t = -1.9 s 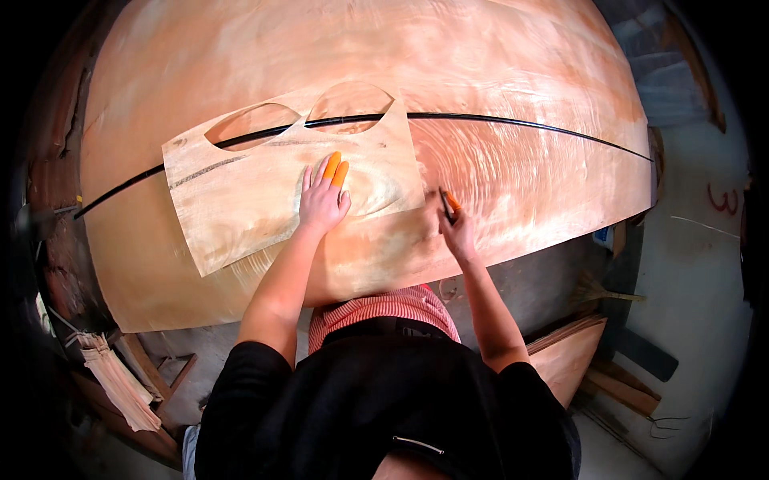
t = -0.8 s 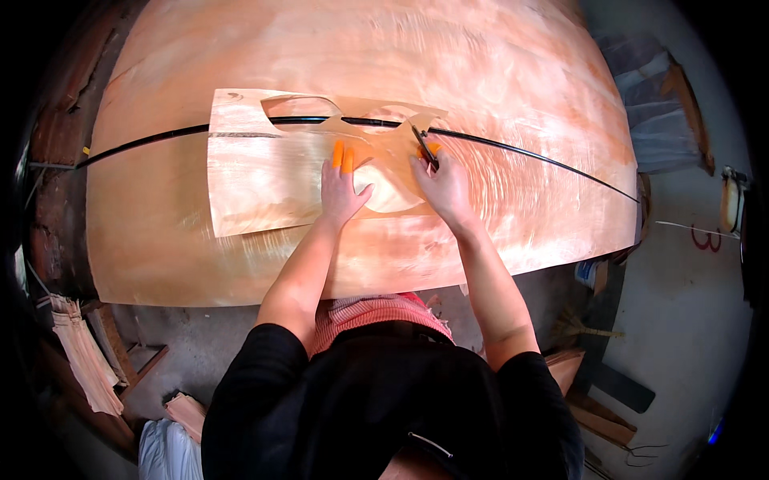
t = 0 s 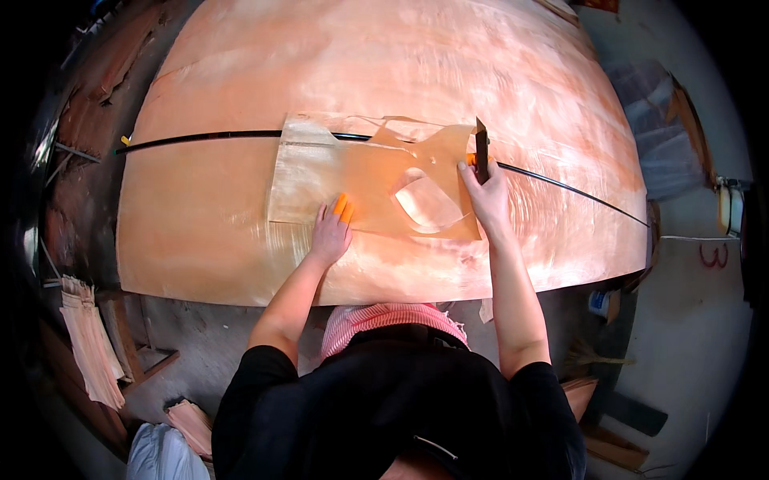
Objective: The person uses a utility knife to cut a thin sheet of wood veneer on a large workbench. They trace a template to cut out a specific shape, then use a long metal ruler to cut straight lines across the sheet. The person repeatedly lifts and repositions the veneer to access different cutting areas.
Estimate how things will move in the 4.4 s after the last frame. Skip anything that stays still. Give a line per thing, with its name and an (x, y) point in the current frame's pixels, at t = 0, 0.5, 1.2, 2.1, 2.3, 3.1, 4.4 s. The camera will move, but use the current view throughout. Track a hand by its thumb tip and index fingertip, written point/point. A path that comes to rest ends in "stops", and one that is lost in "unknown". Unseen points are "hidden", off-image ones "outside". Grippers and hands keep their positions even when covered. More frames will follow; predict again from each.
black utility knife: (482, 150) (519, 233) (724, 280) (723, 240) (721, 243) (506, 258) (498, 234)
veneer sheet with oval cutouts: (373, 180) (381, 92) (385, 76) stops
strip of white tape: (699, 238) (699, 238) (699, 238) (705, 232) (699, 236) (480, 265) (474, 221)
left hand: (351, 227)/(350, 205) (309, 104)/(307, 100) (398, 257)/(398, 230) (397, 279)/(394, 257) (394, 280)/(393, 259) (477, 281)/(476, 266) (455, 245)/(455, 218)
right hand: (460, 165)/(471, 171) (505, 236)/(501, 240) (720, 269)/(723, 265) (715, 229)/(712, 221) (712, 234)/(709, 227) (494, 268)/(492, 255) (483, 234)/(480, 239)

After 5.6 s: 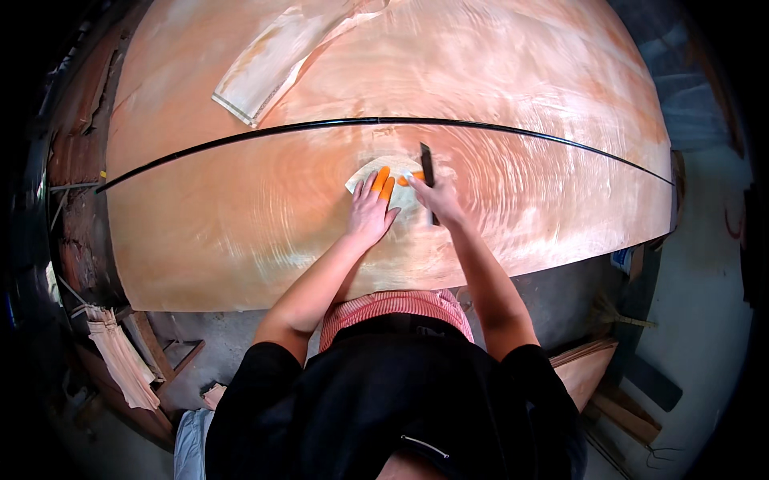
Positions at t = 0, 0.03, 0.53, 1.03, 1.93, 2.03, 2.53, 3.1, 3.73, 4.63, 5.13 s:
black utility knife: (428, 174) (422, 170) (412, 170) (433, 219) (440, 206) (412, 194) (373, 183) (472, 203) (480, 268) (458, 260) (445, 259)
strip of white tape: (407, 182) (402, 178) (399, 182) (415, 218) (423, 217) (391, 195) (362, 191) (452, 198) (470, 255) (453, 246) (447, 243)
left hand: (398, 208)/(392, 181) (397, 208)/(390, 181) (384, 186)/(384, 175) (383, 200)/(393, 182) (387, 234)/(383, 204) (373, 229)/(367, 200) (354, 215)/(345, 189) (361, 212)/(349, 182) (400, 303)/(409, 276) (423, 295)/(430, 272) (421, 297)/(430, 274)
right hand: (412, 180)/(412, 185) (404, 174)/(404, 180) (398, 176)/(403, 185) (420, 221)/(418, 229) (429, 214)/(428, 220) (399, 202)/(397, 205) (364, 197)/(368, 203) (460, 210)/(456, 216) (468, 266)/(464, 263) (446, 270)/(458, 261) (442, 268)/(455, 256)

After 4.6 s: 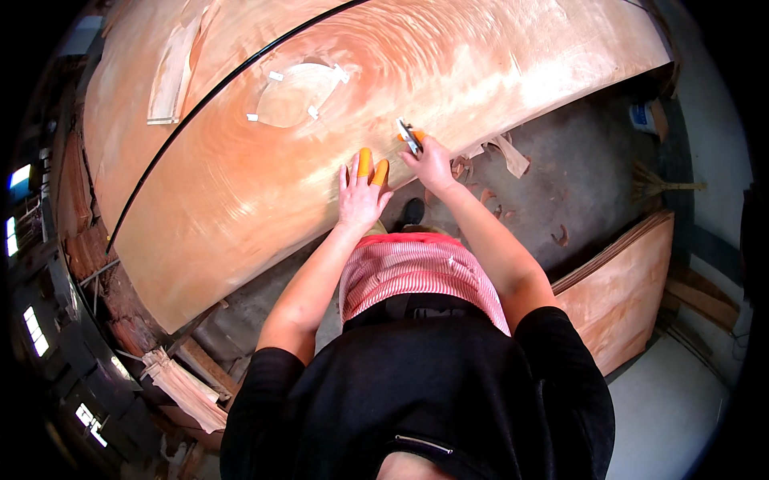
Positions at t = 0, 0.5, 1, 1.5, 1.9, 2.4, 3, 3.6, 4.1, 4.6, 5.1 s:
black utility knife: (411, 139) (395, 144) (396, 145) (393, 146) (432, 141) (433, 163) (458, 204) (498, 299) (516, 287) (509, 268) (509, 280)
strip of white tape: (404, 130) (395, 129) (394, 130) (393, 131) (416, 138) (410, 165) (431, 217) (478, 310) (474, 316) hidden hidden
left hand: (390, 194)/(384, 164) (389, 196)/(382, 166) (390, 194)/(384, 163) (390, 193)/(384, 162) (390, 193)/(384, 161) (390, 194)/(384, 161) (370, 198)/(365, 164) (361, 194)/(362, 160) (436, 141)/(437, 133) (513, 180)/(503, 174) (493, 146)/(494, 139)
right hand: (403, 156)/(413, 142) (397, 155)/(406, 137) (397, 155)/(405, 138) (397, 154)/(405, 138) (424, 151)/(425, 154) (423, 173)/(421, 170) (448, 222)/(446, 224) (494, 308)/(491, 316) (509, 289)/(504, 291) (506, 269)/(502, 274) (508, 278)/(508, 275)

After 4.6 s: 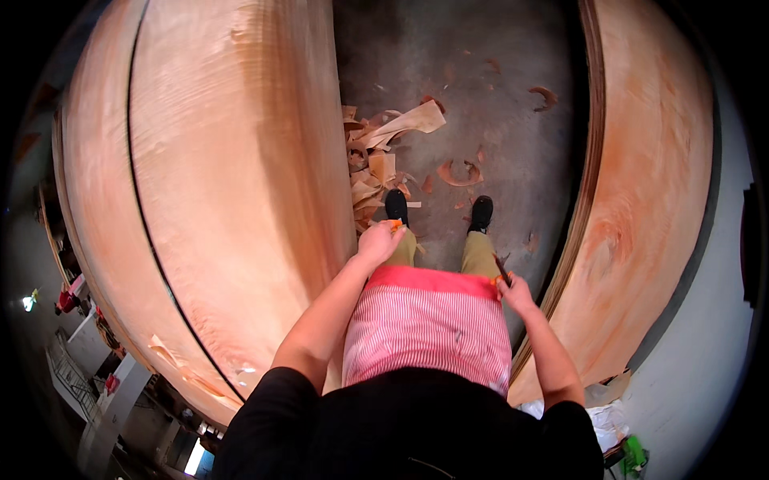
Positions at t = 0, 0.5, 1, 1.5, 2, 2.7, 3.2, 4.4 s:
black utility knife: (503, 272) (524, 261) (523, 264) (509, 225) (429, 294) (377, 364) (317, 322) (335, 354)
long tapered veneer scrap: (402, 124) (409, 118) (427, 125) (437, 215) (411, 367) (383, 409) (331, 375) (328, 387)
left hand: (403, 230)/(394, 228) (390, 143)/(383, 136) (414, 147)/(408, 151) (422, 237)/(422, 240) (394, 379)/(397, 376) (380, 423)/(379, 420) (333, 391)/(332, 390) (327, 375)/(310, 378)
right hand: (499, 280)/(501, 286) (521, 259)/(520, 254) (519, 264)/(519, 258) (505, 230)/(502, 226) (428, 321)/(426, 301) (387, 373)/(386, 363) (332, 334)/(334, 318) (350, 355)/(342, 350)

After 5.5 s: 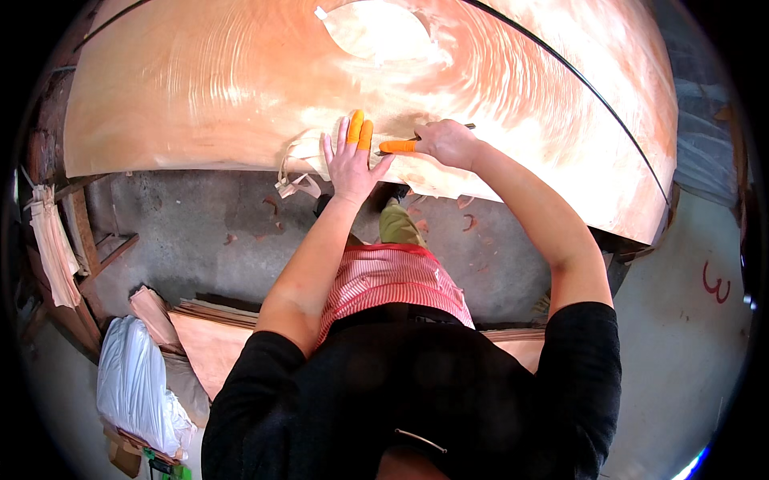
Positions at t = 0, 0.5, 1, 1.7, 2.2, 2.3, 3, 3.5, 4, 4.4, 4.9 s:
black utility knife: (415, 140) (430, 172) (437, 191) (465, 163) (440, 147) (441, 148) (440, 167) (494, 220) (469, 318) (467, 330) (502, 278)
strip of white tape: hidden hidden hidden hidden hidden hidden hidden hidden hidden (454, 329) (492, 303)
long tapered veneer scrap: (390, 166) (386, 164) (381, 162) (392, 163) (404, 165) (404, 165) hidden hidden (370, 213) stops
right hand: (429, 149)/(422, 149) (450, 194)/(447, 182) (439, 208)/(444, 200) (466, 172)/(473, 164) (431, 192)/(425, 168) (422, 194)/(413, 169) (432, 172)/(420, 167) (482, 224)/(476, 226) (462, 331)/(460, 328) (454, 333)/(451, 328) (502, 297)/(502, 289)

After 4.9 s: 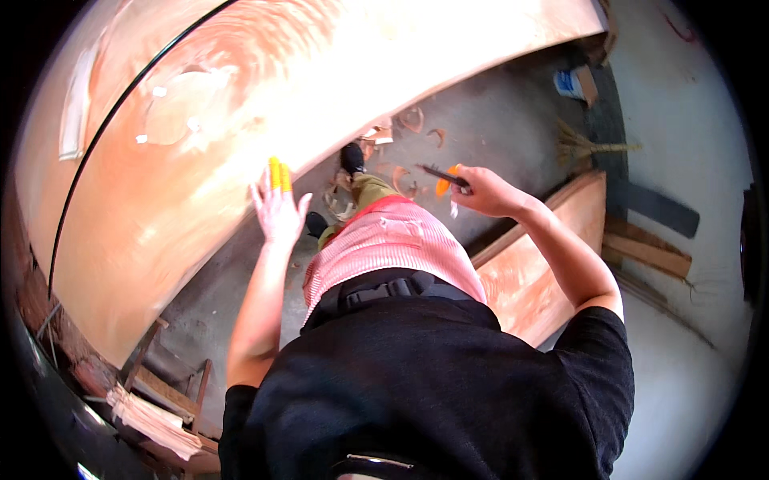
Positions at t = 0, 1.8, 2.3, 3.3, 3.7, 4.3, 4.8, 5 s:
black utility knife: (445, 176) (340, 129) (306, 132) (299, 157) (357, 177) (374, 242) (331, 289) (302, 295)
strip of white tape: (454, 206) (327, 135) (281, 157) hidden hidden hidden hidden hidden
left hand: (308, 194)/(283, 165) (320, 187)/(299, 154) (286, 199)/(264, 175) (290, 200)/(268, 169) (295, 210)/(279, 173) (279, 317)/(272, 312) (301, 368)/(300, 366) (284, 373)/(285, 371)
right hand: (458, 194)/(455, 186) (341, 132)/(338, 123) (293, 158)/(295, 148) (292, 175)/(300, 166) (359, 189)/(363, 186) (377, 254)/(382, 250) (335, 295)/(335, 288) (307, 303)/(305, 296)

